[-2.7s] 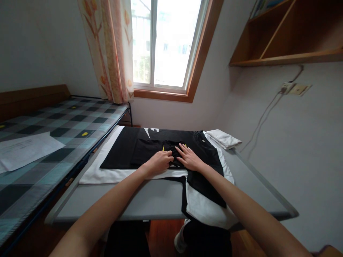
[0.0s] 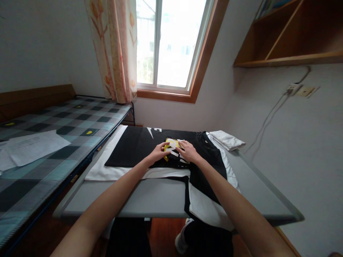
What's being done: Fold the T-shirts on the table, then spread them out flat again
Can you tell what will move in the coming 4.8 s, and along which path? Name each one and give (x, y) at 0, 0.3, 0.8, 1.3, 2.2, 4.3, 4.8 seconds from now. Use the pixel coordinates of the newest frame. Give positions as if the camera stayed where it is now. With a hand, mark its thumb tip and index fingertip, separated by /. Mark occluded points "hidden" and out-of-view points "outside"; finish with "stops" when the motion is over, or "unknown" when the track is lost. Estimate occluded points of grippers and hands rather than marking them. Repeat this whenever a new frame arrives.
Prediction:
black T-shirt with yellow and white print: (175, 151) (175, 152) (176, 153) (177, 153) (175, 154) (241, 118) (230, 137)
left hand: (173, 152)/(170, 143) (175, 157)/(171, 144) (172, 155)/(171, 143) (174, 157)/(172, 144) (171, 156)/(172, 147) (172, 157)/(171, 152) (172, 158)/(172, 152)
right hand: (175, 148)/(176, 143) (177, 147)/(177, 142) (179, 165)/(174, 152) (189, 161)/(181, 158) (174, 151)/(175, 144) (251, 119)/(249, 113) (232, 141)/(234, 137)

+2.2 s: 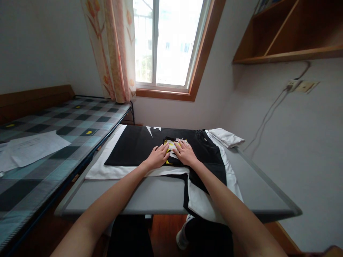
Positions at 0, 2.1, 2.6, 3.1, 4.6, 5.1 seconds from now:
black T-shirt with yellow and white print: (174, 152) (239, 116) (229, 135) hidden (232, 135) (231, 136)
right hand: (173, 150)/(174, 143) (249, 116)/(247, 110) (231, 139)/(233, 135) unknown

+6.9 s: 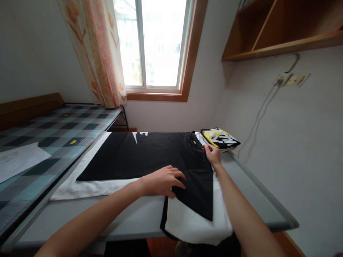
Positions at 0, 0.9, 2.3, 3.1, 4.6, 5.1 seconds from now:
left hand: (176, 195)/(186, 193) (169, 156)/(170, 156) (173, 167)/(176, 160) (175, 170)/(178, 161) (175, 167)/(176, 158) (126, 177)/(132, 165)
right hand: (204, 145)/(202, 148) (190, 154)/(188, 151) (206, 145)/(204, 154) (197, 155)/(202, 161) (179, 159)/(179, 150) (197, 168)/(194, 160)

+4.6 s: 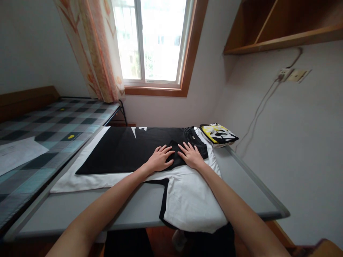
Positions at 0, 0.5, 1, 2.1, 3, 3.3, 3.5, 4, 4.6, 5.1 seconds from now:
black T-shirt with white Nike logo: (150, 147) (150, 147) (148, 147) (144, 151) stops
left hand: (173, 161)/(175, 152) (125, 170)/(131, 159) (79, 175)/(89, 167) (62, 165)/(64, 167) (90, 149)/(91, 146) (126, 150)/(125, 149) (135, 152)/(133, 152) (133, 149)/(130, 150) (108, 152)/(110, 148) (107, 151)/(110, 151)
right hand: (178, 153)/(178, 145) (195, 162)/(192, 155) (205, 157)/(197, 155) (207, 162)/(202, 163) (195, 154)/(196, 157) (195, 154)/(196, 155) (195, 154)/(196, 155) (196, 154)/(197, 155) (172, 161)/(170, 152) (156, 157)/(156, 150)

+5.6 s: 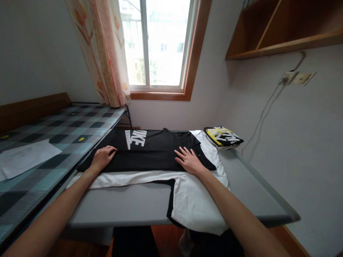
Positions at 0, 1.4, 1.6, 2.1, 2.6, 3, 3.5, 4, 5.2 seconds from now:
black T-shirt with white Nike logo: (151, 151) (150, 151) (149, 153) (152, 157) (153, 157) (153, 157) (154, 159) stops
left hand: (116, 152)/(117, 151) (84, 169)/(91, 169) (77, 171)/(85, 171) (103, 162)/(107, 160) (147, 150)/(149, 145) (147, 151)/(149, 146) (148, 157)/(151, 148) (148, 155)/(151, 148) (166, 136)/(167, 133)
right hand: (176, 159)/(175, 151) (211, 168)/(205, 168) (214, 172)/(207, 174) (200, 162)/(197, 161) (177, 142)/(176, 140) (178, 134)/(178, 132) (175, 129)/(177, 129) (179, 124)/(178, 121) (191, 140)/(190, 139)

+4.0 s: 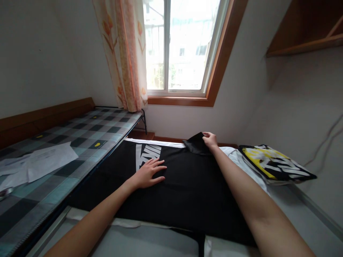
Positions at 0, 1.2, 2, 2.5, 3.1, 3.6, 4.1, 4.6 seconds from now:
black T-shirt with white Nike logo: (169, 184) (168, 183) (170, 183) (169, 183) (169, 183) (168, 182) (163, 189) (161, 189)
left hand: (164, 179)/(168, 168) (186, 152)/(187, 148) (188, 152)/(185, 151) (194, 158)/(197, 152) (161, 148)/(161, 144) (127, 144)/(129, 142) (101, 167)/(108, 166) (91, 177)/(99, 174)
right hand: (203, 138)/(202, 133) (221, 161)/(219, 160) (220, 162)/(217, 158) (208, 171)/(205, 160) (208, 170)/(206, 158) (220, 161)/(219, 160) (242, 189)/(239, 188) (249, 199)/(241, 196)

